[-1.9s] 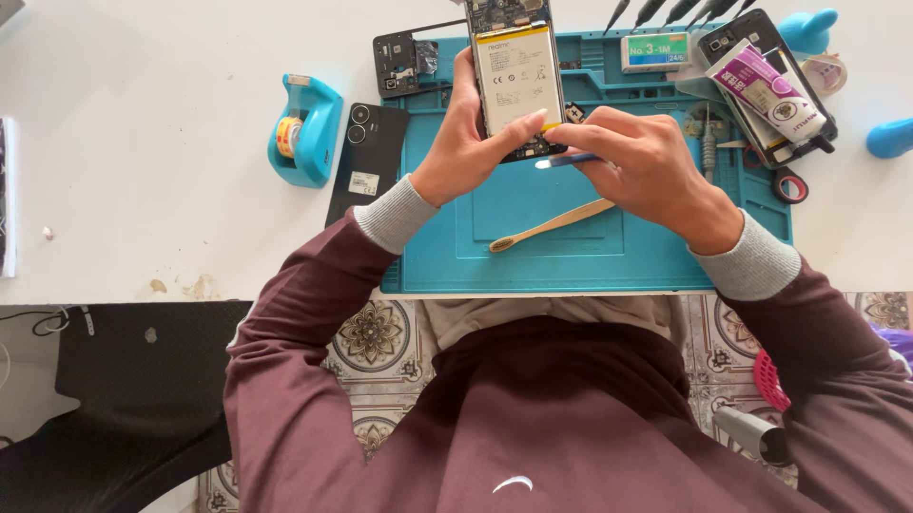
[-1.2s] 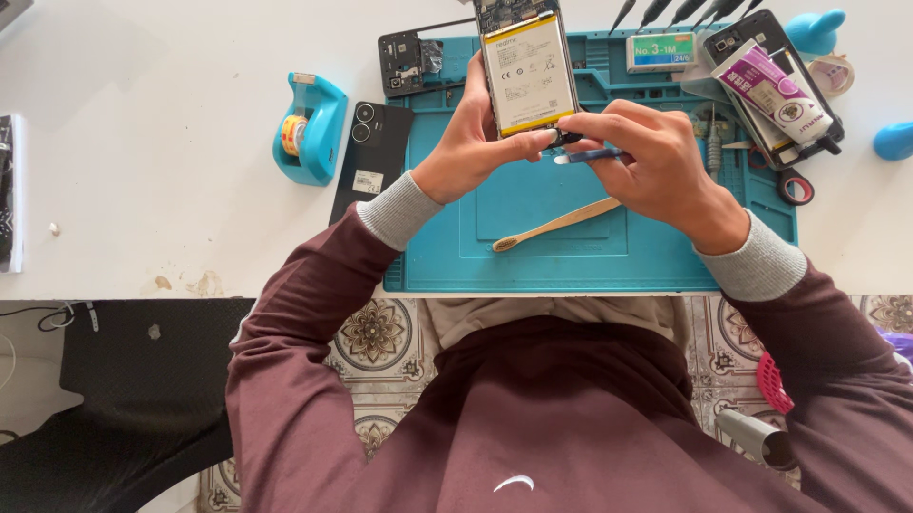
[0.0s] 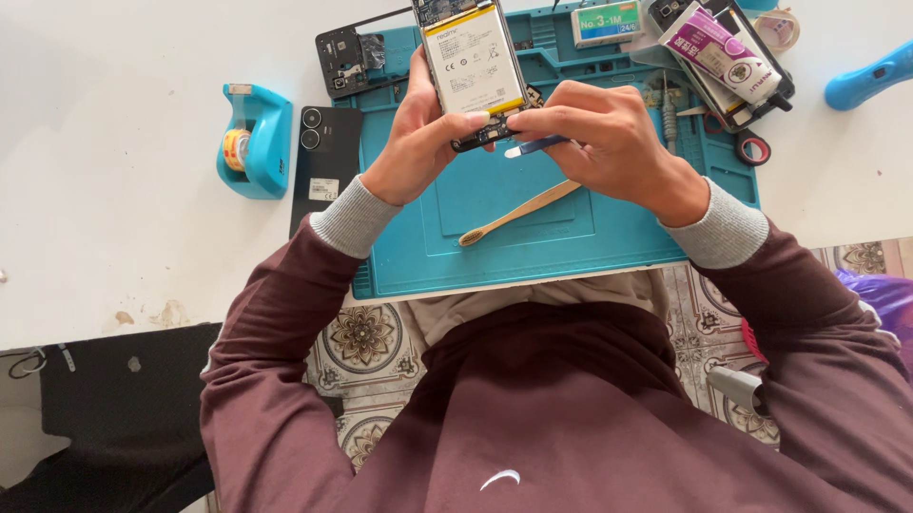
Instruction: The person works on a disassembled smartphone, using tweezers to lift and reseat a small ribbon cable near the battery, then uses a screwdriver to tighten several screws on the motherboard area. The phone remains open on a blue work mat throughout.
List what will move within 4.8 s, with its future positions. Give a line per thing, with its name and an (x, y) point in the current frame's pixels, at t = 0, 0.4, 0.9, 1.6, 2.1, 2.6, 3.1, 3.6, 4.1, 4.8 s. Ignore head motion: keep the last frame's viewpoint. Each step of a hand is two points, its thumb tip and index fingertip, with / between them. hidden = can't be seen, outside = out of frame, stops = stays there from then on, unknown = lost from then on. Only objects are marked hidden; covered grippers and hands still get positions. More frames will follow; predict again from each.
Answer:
opened smartphone with exposed battery: (469, 60) (425, 57) (377, 39) (353, 84) (277, 107) (283, 95) (288, 98) (361, 131) (372, 183) (367, 188)
blue pry tool: (539, 144) (536, 148) (503, 191) (433, 317) (341, 317) stops
tiny black camera module: hidden hidden (435, 135) (435, 135) (435, 135) (373, 163) (390, 129) (381, 107) hidden hidden
left hand: (475, 118)/(445, 32) (417, 80)/(410, 21) (362, 38)/outside (324, 60)/(349, 4) (196, 86)/(281, 35) (193, 73)/(284, 25) (169, 71)/(284, 25) (294, 81)/(394, 99) (327, 106)/(386, 128) (339, 115)/(382, 138)
right hand: (536, 130)/(514, 117) (511, 148)/(511, 80) (507, 195)/(493, 176) (451, 290)/(435, 262) (379, 210)/(409, 197) (376, 170)/(392, 160) (392, 133)/(403, 126) (392, 116)/(397, 108) (384, 134)/(400, 127) (375, 137)/(388, 130)

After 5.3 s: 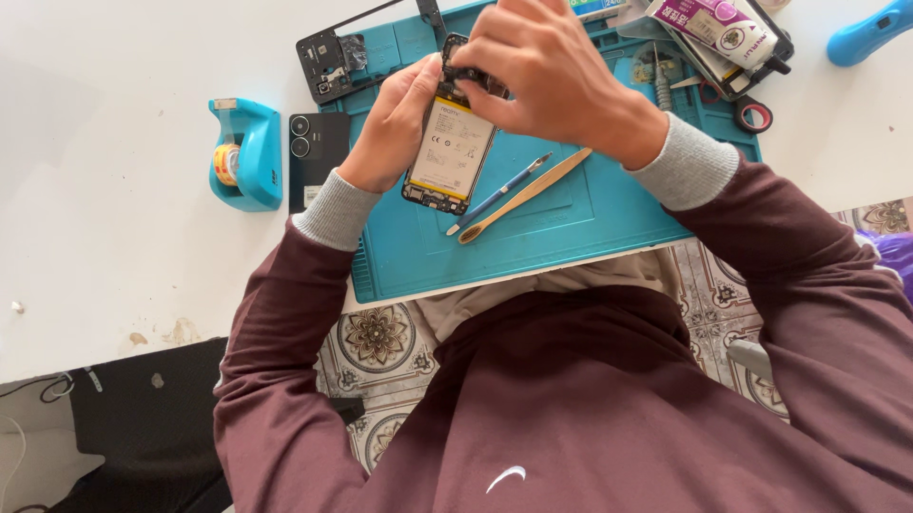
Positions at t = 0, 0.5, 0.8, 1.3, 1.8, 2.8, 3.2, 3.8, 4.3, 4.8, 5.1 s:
opened smartphone with exposed battery: (455, 131) (449, 60) (465, 34) (442, 53) (425, 64) (382, 64) (361, 61) (335, 10) (355, 2) (376, 1) outside
left hand: (434, 64)/(465, 83) (377, 31)/(426, 13) (383, 38)/outside (393, 70)/(377, 41) (381, 87)/(359, 61) (341, 94)/(319, 68) (322, 86)/(298, 66) (326, 62)/(321, 36) (350, 51)/(350, 39) (374, 53)/(367, 42) (385, 49)/(381, 34)
right hand: (472, 85)/(472, 67) (446, 142)/(467, 0) (481, 105)/outside (483, 117)/outside (466, 126)/outside (433, 124)/outside (413, 122)/outside (393, 86)/outside (404, 85)/(336, 14) (422, 84)/(349, 10) (421, 80)/outside

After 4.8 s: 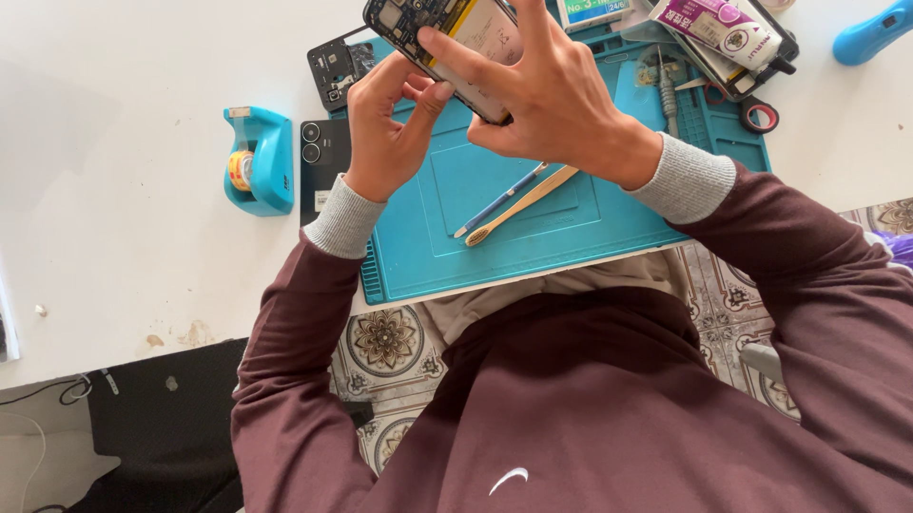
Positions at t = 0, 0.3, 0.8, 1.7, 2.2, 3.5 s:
opened smartphone with exposed battery: (456, 36) (468, 33) (403, 63) (418, 55) (443, 67) (439, 62)
small black and silver bracket: hidden hidden (541, 83) (485, 89) (461, 136) (459, 131)
left hand: (451, 81)/(443, 72) (459, 77)/(453, 64) (374, 37)/(395, 13) (362, 40)/outside (389, 47)/(447, 6) (375, 38)/(444, 5)
right hand: (490, 109)/(440, 46) (489, 105)/(452, 30) (557, 13)/(570, 14) (501, 106)/(510, 93) (481, 145)/(476, 126) (476, 152)/(461, 137)

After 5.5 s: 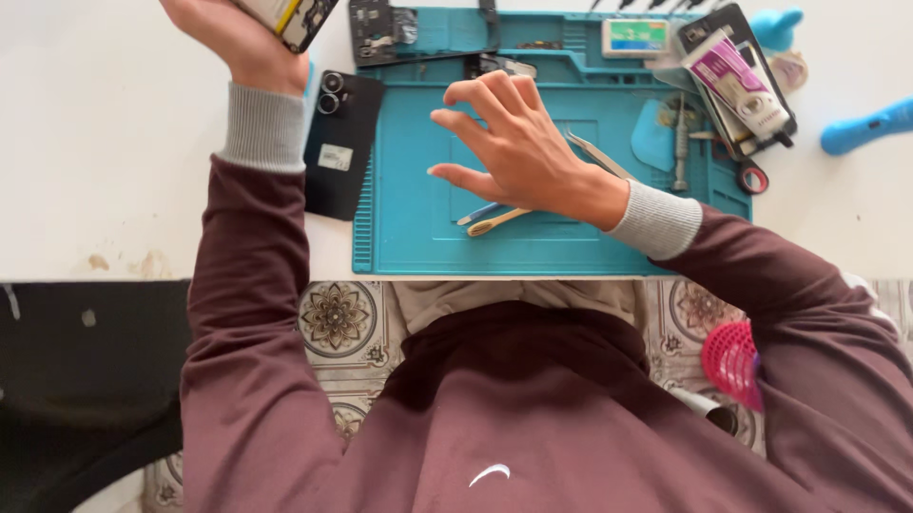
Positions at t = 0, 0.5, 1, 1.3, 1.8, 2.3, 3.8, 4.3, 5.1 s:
opened smartphone with exposed battery: hidden hidden outside (396, 5) outside (484, 64) (483, 41) outside outside
black plastic phone midframe: (407, 31) (407, 31) outside (466, 124) (460, 105) (521, 6) outside outside outside
small black and silver bracket: hidden hidden outside (388, 14) (437, 76) (492, 145) (495, 144) hidden hidden
right hand: (434, 172)/(433, 119) (422, 56)/outside (496, 18)/outside (470, 70)/(497, 41) (485, 96)/(485, 43) outside (507, 33)/outside outside/(549, 7) outside

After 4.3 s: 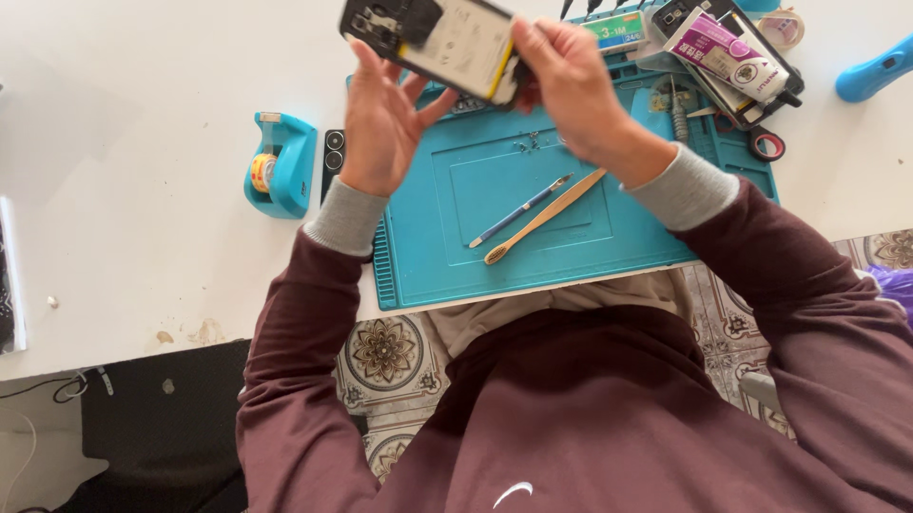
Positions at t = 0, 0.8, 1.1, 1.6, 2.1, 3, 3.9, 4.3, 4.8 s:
opened smartphone with exposed battery: (439, 38) (466, 35) (469, 31) (468, 35) (466, 34) (475, 53) (477, 85) (479, 101) (484, 85)
black plastic phone midframe: (417, 29) (439, 34) (439, 31) (438, 34) (435, 33) (444, 56) (445, 92) (455, 116) (453, 91)
small black and silver bracket: hidden hidden hidden hidden hidden (557, 49) (553, 89) hidden hidden
left hand: (359, 47)/(410, 26) (376, 49)/(389, 15) (372, 47)/(387, 13) (376, 51)/(386, 16) (370, 49)/(378, 9) (457, 95)/(401, 41) (382, 59)/(411, 75) (439, 82)/(454, 91) (391, 64)/(440, 73)
right hand: (522, 28)/(505, 60) (544, 23)/(526, 46) (547, 37)/(527, 42) (545, 48)/(528, 56) (549, 39)/(532, 55) (517, 78)/(516, 62) (562, 33)/(538, 56) (518, 53)/(521, 66) (542, 38)/(534, 45)

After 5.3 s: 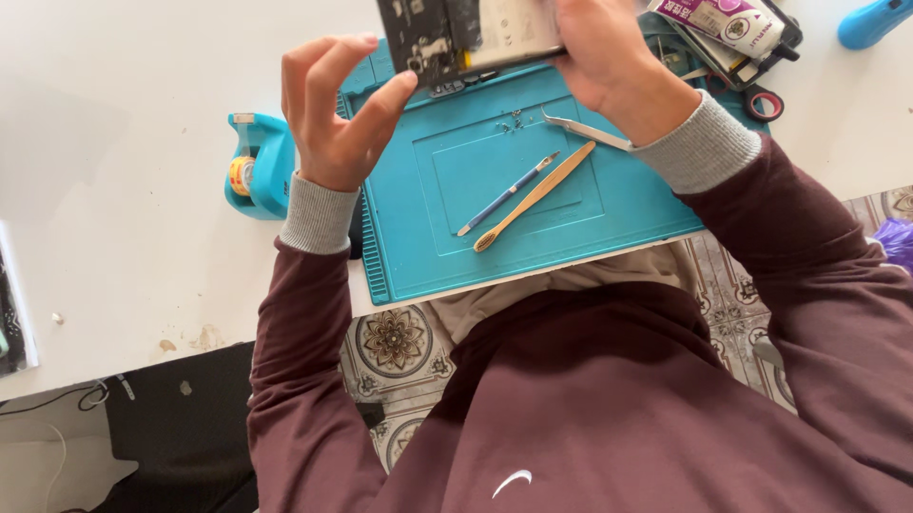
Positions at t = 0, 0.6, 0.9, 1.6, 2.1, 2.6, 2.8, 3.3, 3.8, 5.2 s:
opened smartphone with exposed battery: (478, 31) (464, 68) (455, 74) (462, 40) (459, 57) (456, 67) (453, 70) (447, 59) (438, 83) (453, 100)
black plastic phone midframe: (445, 34) (432, 76) (424, 82) (430, 41) (428, 60) (425, 72) (422, 74) (416, 63) (421, 89) (425, 106)
left hand: (411, 81)/(407, 77) (440, 133)/(427, 125) (438, 130)/(426, 127) (390, 69)/(407, 84) (400, 100)/(402, 111) (420, 116)/(414, 117) (414, 106)/(406, 113) (376, 74)/(364, 73) (408, 100)/(401, 86) (375, 70)/(404, 92)
right hand: outside (502, 4)/(490, 11) (488, 15)/(475, 28) (554, 5)/(544, 4) (531, 15)/(522, 15) (512, 16)/(500, 35) (501, 23)/(492, 41) (505, 21)/(499, 47) unknown

